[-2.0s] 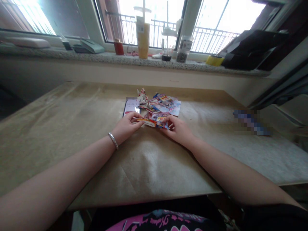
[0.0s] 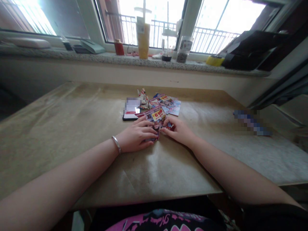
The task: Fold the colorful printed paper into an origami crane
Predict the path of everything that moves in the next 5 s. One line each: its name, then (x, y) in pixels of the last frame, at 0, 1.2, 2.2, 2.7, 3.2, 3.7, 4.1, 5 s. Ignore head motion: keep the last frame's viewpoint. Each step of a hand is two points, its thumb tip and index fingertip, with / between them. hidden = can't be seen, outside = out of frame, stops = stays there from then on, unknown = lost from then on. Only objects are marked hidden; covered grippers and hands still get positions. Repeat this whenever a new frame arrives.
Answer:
partly folded colorful printed paper: (155, 121) (153, 122) (154, 124) (154, 128) (155, 128) (154, 122) (153, 118) (153, 121)
left hand: (153, 143)/(159, 139) (154, 146)/(160, 135) (153, 145)/(159, 136) (155, 145)/(158, 120) (152, 139)/(156, 114) (150, 132)/(152, 110) (150, 128)/(149, 108) (151, 127)/(153, 115)
right hand: (162, 130)/(165, 129) (164, 122)/(166, 116) (161, 128)/(163, 128) (161, 130)/(158, 128) (161, 126)/(160, 126) (163, 124)/(164, 125) (161, 125)/(159, 126) (161, 125)/(160, 123)

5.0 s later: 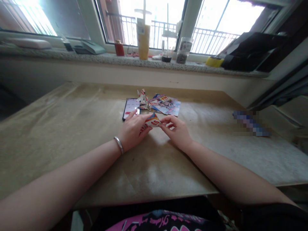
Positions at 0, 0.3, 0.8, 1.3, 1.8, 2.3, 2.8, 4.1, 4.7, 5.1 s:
partly folded colorful printed paper: (153, 122) (153, 116) (153, 110) (153, 114) (155, 119) (154, 120) (156, 114) (157, 119) stops
left hand: (150, 128)/(152, 116) (151, 125)/(152, 109) (157, 109)/(155, 107) (155, 119)/(155, 113) (155, 119)/(154, 117) (153, 117)/(154, 115) (156, 118)/(155, 114) (154, 119)/(152, 121) (156, 121)/(154, 124) (154, 122)/(153, 126)
right hand: (160, 126)/(159, 124) (162, 117)/(162, 116) (162, 111)/(160, 109) (159, 117)/(159, 116) (159, 119)/(159, 119) (160, 119)/(159, 118) (161, 118)/(160, 118) (163, 118)/(161, 119) (161, 122)/(158, 124) (160, 122)/(159, 124)

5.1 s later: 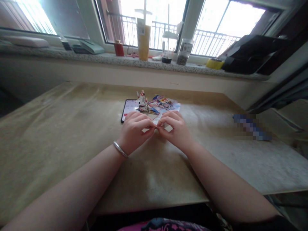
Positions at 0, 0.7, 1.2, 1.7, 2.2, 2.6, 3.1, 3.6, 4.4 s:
partly folded colorful printed paper: (157, 123) (157, 123) (157, 123) (157, 122) (157, 121) (158, 118) (157, 115) (159, 121) (155, 129)
left hand: (154, 126)/(152, 130) (154, 127)/(153, 130) (155, 126)/(152, 128) (154, 124)/(150, 129) (151, 124)/(151, 124) (151, 122)/(153, 121) (148, 117)/(148, 114) (152, 124)/(158, 125) (150, 128)/(148, 129)
right hand: (160, 126)/(158, 127) (160, 128)/(158, 129) (161, 125)/(160, 128) (162, 125)/(162, 127) (165, 122)/(165, 124) (168, 123)/(167, 125) (166, 124)/(165, 126) (166, 122)/(164, 120) (163, 135)/(164, 137)

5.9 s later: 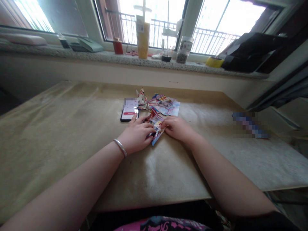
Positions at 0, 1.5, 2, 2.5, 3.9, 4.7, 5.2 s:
left hand: (153, 136)/(158, 132) (157, 137)/(158, 135) (159, 141)/(163, 136) (160, 139)/(160, 135) (160, 139)/(161, 139) (159, 140)/(159, 140) (157, 139)/(159, 138)
right hand: (166, 128)/(162, 130) (162, 126)/(161, 127) (167, 125)/(166, 126) (165, 122)/(164, 123) (169, 133)/(166, 130) (163, 131)/(162, 131) (162, 126)/(161, 125)

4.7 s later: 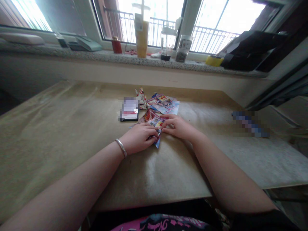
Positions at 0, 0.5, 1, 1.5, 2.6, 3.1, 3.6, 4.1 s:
partly folded colorful printed paper: (154, 123) (154, 122) (154, 122) (155, 122) (156, 123) (156, 125) (152, 129) (152, 129)
left hand: (158, 139)/(159, 139) (156, 139)/(158, 138) (155, 137)/(159, 136) (156, 136)/(160, 134) (158, 135)/(161, 135) (156, 132)/(159, 127) (156, 127)/(158, 117) (156, 139)/(159, 135)
right hand: (162, 130)/(161, 131) (161, 125)/(161, 124) (161, 128)/(162, 125) (163, 125)/(163, 126) (167, 124)/(169, 126) (164, 119)/(164, 116) (159, 119)/(159, 116) (167, 128)/(161, 128)

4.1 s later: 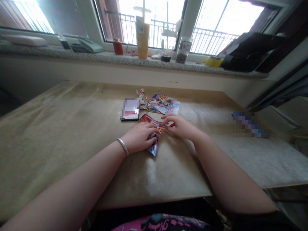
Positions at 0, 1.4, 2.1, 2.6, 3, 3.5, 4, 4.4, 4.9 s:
partly folded colorful printed paper: (154, 129) (155, 128) (155, 129) (157, 126) (157, 126) (158, 125) (157, 126) (156, 127) (156, 124)
left hand: (157, 139)/(160, 134) (155, 138)/(155, 131) (153, 136)/(153, 127) (151, 132)/(151, 126) (149, 131)/(151, 124) (154, 136)/(155, 128) (155, 146)/(159, 128) (152, 146)/(154, 128) (154, 132)/(152, 137)
right hand: (168, 128)/(162, 128) (168, 129)/(165, 125) (171, 126)/(168, 127) (174, 127)/(169, 126) (174, 127)/(172, 125) (176, 124)/(171, 117) (173, 130)/(170, 131) (173, 130)/(171, 132) (171, 133)/(171, 136)

